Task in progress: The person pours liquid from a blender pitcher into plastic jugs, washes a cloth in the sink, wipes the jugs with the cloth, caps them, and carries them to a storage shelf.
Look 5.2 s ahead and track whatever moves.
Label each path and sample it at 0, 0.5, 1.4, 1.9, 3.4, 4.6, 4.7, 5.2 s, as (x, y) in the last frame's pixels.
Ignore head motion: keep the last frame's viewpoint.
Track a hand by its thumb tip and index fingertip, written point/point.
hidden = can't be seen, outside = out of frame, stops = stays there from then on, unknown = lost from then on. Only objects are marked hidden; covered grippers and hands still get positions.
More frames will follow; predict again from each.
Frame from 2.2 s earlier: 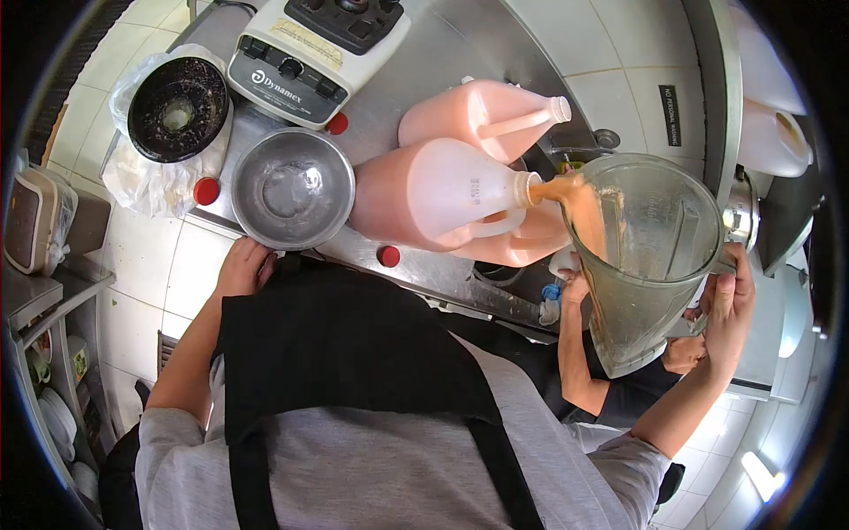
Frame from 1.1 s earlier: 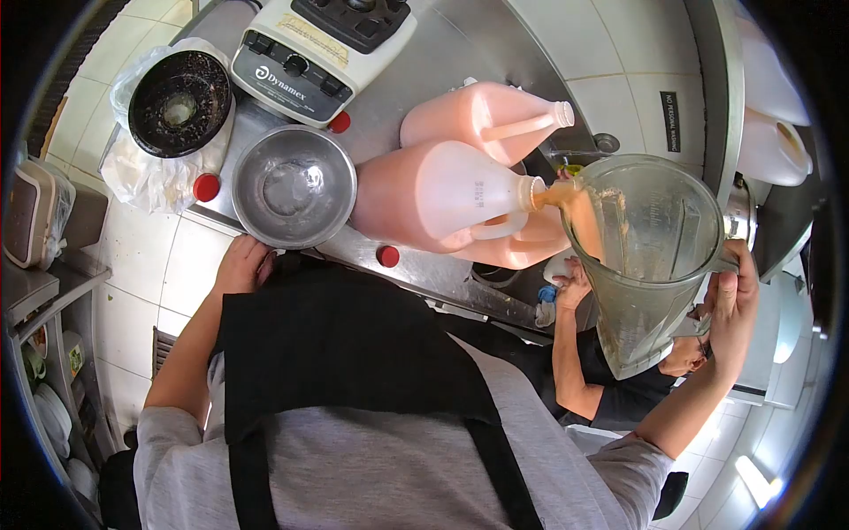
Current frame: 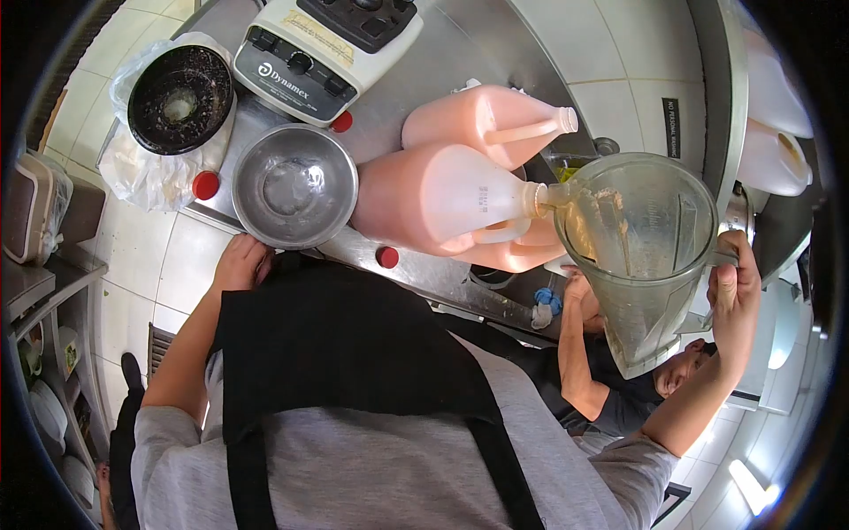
clear blender pitcher: (639, 261) (637, 256) (596, 304) (588, 338) (581, 293) (537, 260) stops
red screw cap: (386, 257) (386, 257) (386, 257) (386, 257) (386, 257) (386, 257) (386, 257) (472, 255)
left hand: (264, 258)/(272, 238) (266, 256)/(271, 240) (266, 258)/(276, 238) (315, 292)/(318, 277) (507, 317)/(505, 311) (398, 300)/(393, 287) (376, 292)/(372, 283) (401, 272)/(409, 264)

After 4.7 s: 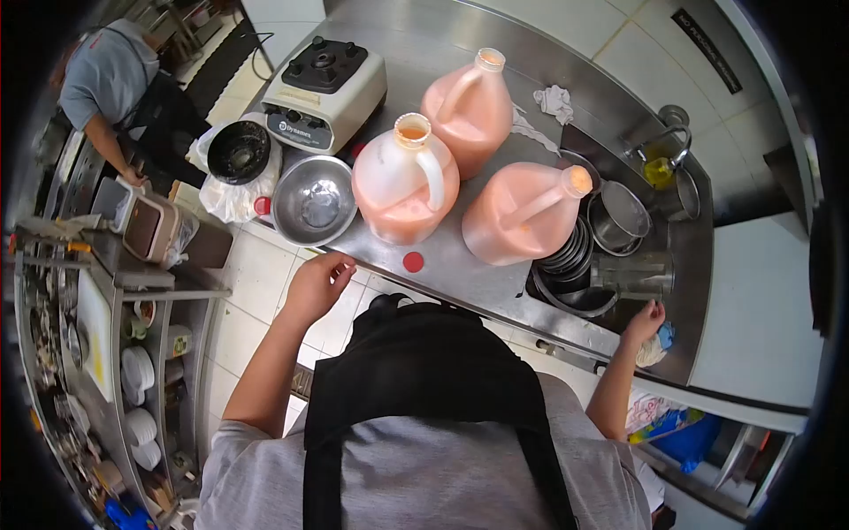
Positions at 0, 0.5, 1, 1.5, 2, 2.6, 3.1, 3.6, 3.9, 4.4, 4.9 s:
plastic gallon jug full of orange sauce: (523, 213) (523, 213) (523, 213) (523, 213) (523, 213) (523, 213) (523, 213) (533, 223) (534, 220) (534, 227) (514, 246)
red screw cap: (414, 262) (463, 238) (556, 192) (583, 180) (584, 182) (598, 190) (583, 180) (586, 180) (577, 180) hidden hidden
left hand: (353, 270)/(351, 263) (413, 270)/(426, 265) (559, 216)/(571, 179) (595, 197)/(610, 172) (591, 196)/(609, 188) (600, 223)/(634, 217) (601, 205)/(595, 173) (605, 189)/(593, 171) (600, 187)/(592, 176) (604, 196)/(589, 165) (594, 199)/(574, 188)
right hand: (653, 298)/(656, 300) (452, 296)/(460, 281) (520, 294)/(527, 285) (551, 322)/(558, 314) (552, 333)/(560, 325) (556, 340)/(562, 334) (554, 338)/(560, 333) (561, 222)/(595, 190) (552, 214)/(575, 173) (555, 212)/(568, 166) (547, 210)/(558, 186)

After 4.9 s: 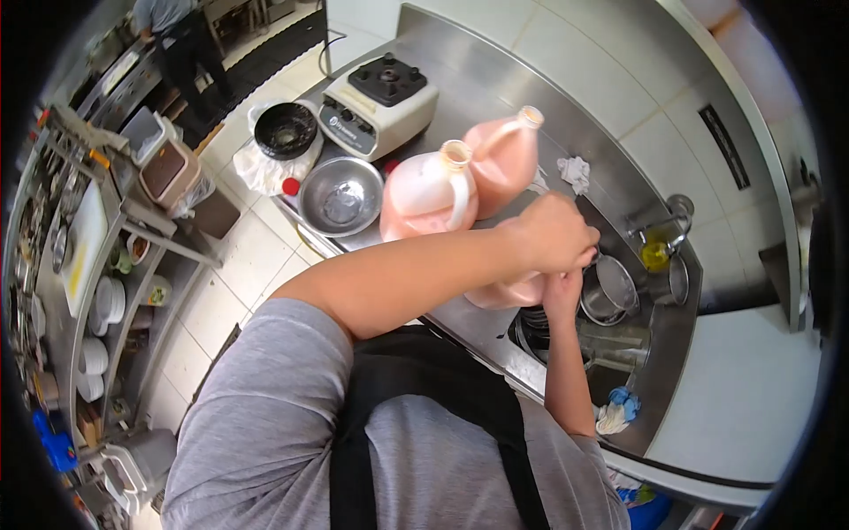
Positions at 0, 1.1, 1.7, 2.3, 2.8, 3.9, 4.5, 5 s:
plastic gallon jug full of orange sauce: (511, 281) (506, 256) (506, 256) (506, 256) (506, 256) (537, 273) (556, 227) (560, 223)
plastic gallon jug full of orange sauce: (501, 159) (501, 159) (501, 159) (484, 173) (479, 204) (486, 214) stops
red screw cap: hidden (574, 237) (574, 237) (574, 237) (574, 237) (591, 254) (607, 190) (606, 189)
red screw cap: (291, 187) hidden (275, 191) (297, 260) (316, 261) (532, 165) stops
left hand: (590, 249)/(575, 237) (292, 187)/(290, 169) (279, 194)/(274, 176) (305, 266)/(301, 247) (316, 275)/(325, 251) (534, 183)/(538, 154) (523, 183)/(544, 168) (540, 183)/(523, 154)
right hand: (547, 256)/(560, 239) (477, 208)/(487, 190) (437, 159)/(431, 160) (502, 149)/(490, 154) (509, 193)/(493, 198) (569, 275)/(598, 268) (586, 240)/(612, 228) (488, 224)/(500, 220)

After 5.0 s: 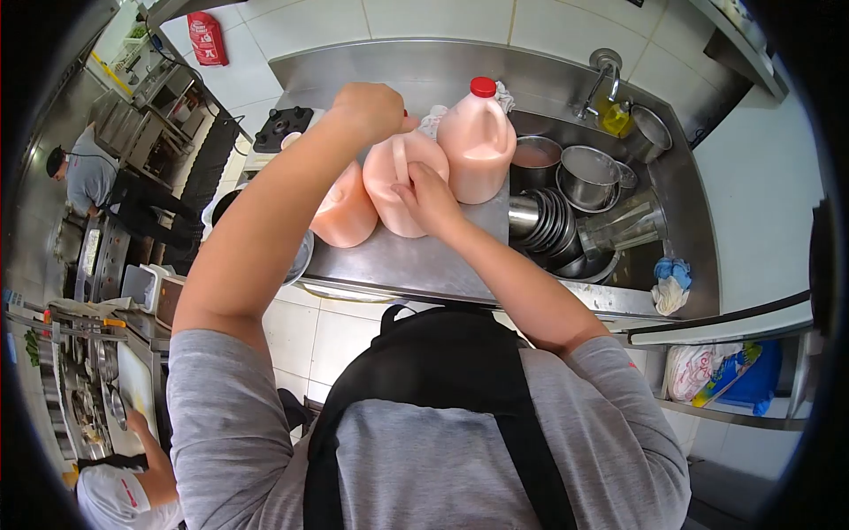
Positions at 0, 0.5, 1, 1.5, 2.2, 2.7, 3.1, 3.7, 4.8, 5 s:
plastic gallon jug full of orange sauce: (476, 146) (476, 146) (476, 146) (476, 146) (462, 135) (412, 149) stops
plastic gallon jug full of orange sauce: (405, 183) (403, 185) (406, 186) (408, 195) (432, 223) (432, 221) (439, 211) stops
red screw cap: (483, 87) (483, 87) (483, 87) (483, 87) (455, 89) (402, 91) stops
red screw cap: (405, 115) (405, 122) (405, 130) (405, 138) (428, 186) (425, 182) (428, 165) stops
white cleaning cloth: (432, 122) (432, 122) (432, 122) (432, 122) (432, 122) (448, 122) (577, 103) (587, 120) (598, 118) (590, 124)
left hand: (408, 124)/(381, 114) (426, 137)/(443, 96) (415, 119)/(394, 115) (416, 132)/(398, 129) (438, 177)/(427, 168) (436, 171)/(425, 165) (456, 154)/(433, 151) (534, 137)/(496, 110) (590, 124)/(585, 118) (582, 106)/(596, 116)
right hand: (395, 185)/(406, 176) (396, 186)/(407, 180) (395, 187)/(409, 180) (407, 197)/(413, 192) (500, 128)/(497, 119) (469, 130)/(470, 125) (607, 106)/(592, 91) (591, 108)/(586, 111) (610, 107)/(606, 105) (595, 120)/(598, 120)

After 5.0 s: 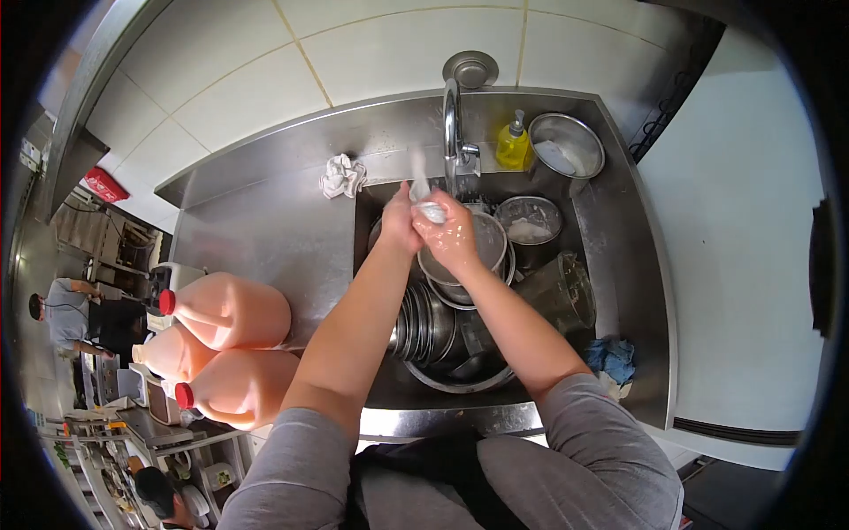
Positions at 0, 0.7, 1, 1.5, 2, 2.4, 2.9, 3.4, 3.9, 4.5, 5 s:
white cleaning cloth: (427, 204) (427, 277) (417, 275) (405, 256) (325, 337) (322, 375) (385, 405) (400, 391) (349, 477) (410, 415) (397, 365)
left hand: (412, 178)/(441, 183) (445, 260)/(451, 255) (444, 276)/(444, 274) (419, 267)/(419, 262) (364, 336)/(360, 345) (382, 350)/(370, 369) (437, 387)/(433, 390) (431, 368)/(419, 352) (427, 417)/(428, 435) (455, 385)/(450, 379) (417, 360)/(413, 359)
right hand: (415, 210)/(424, 206) (401, 229)/(405, 241) (385, 241)/(408, 256) (400, 212)/(388, 236) (459, 160)/(466, 164) (399, 275)/(379, 271) (398, 336)/(401, 350) (422, 314)/(421, 341) (405, 393)/(396, 392) (409, 348)/(422, 370) (389, 310)/(401, 331)

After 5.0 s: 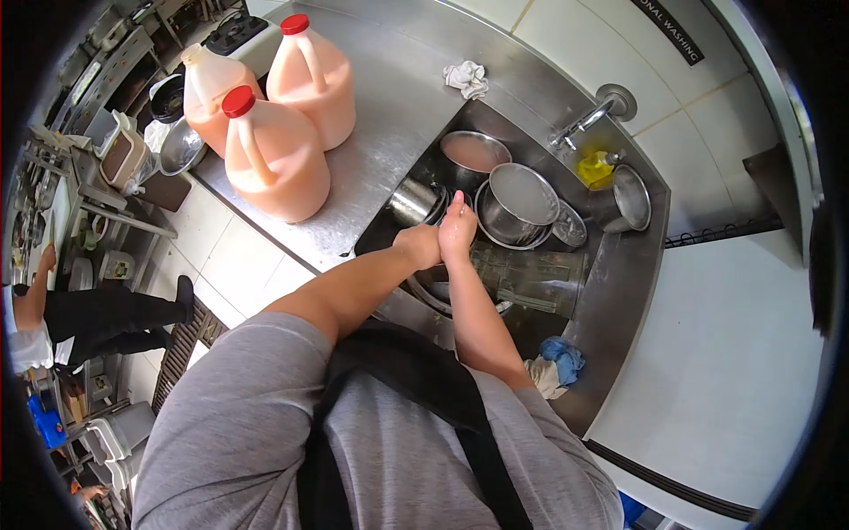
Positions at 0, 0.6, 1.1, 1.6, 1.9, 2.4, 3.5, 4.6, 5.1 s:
plastic gallon jug full of orange sauce: (276, 159) (276, 159) (276, 159) (276, 159) (276, 159) (276, 159) (249, 183) (238, 164) (222, 163)
red screw cap: (239, 101) (239, 101) (239, 101) (239, 101) (239, 101) (239, 101) (229, 124) (206, 119) (197, 113)
white cleaning cloth: (442, 232) (435, 236) (342, 196) (219, 149) (223, 174) (229, 173) (230, 176) (248, 175) (207, 163)
left hand: (442, 245)/(433, 244) (421, 271)/(419, 234) (212, 251)/(219, 233) (172, 241)/(179, 232) (176, 237)/(182, 227) (171, 237)/(171, 229) (213, 169)/(228, 163) (192, 128)/(199, 145) (182, 165)/(191, 157)
right hand: (459, 189)/(447, 214) (436, 234)/(448, 215) (271, 83)/(277, 82) (222, 158)/(217, 138) (226, 193)/(225, 161) (229, 170)/(244, 144) (247, 107)/(248, 85) (263, 146)/(275, 130) (205, 154)/(213, 112)

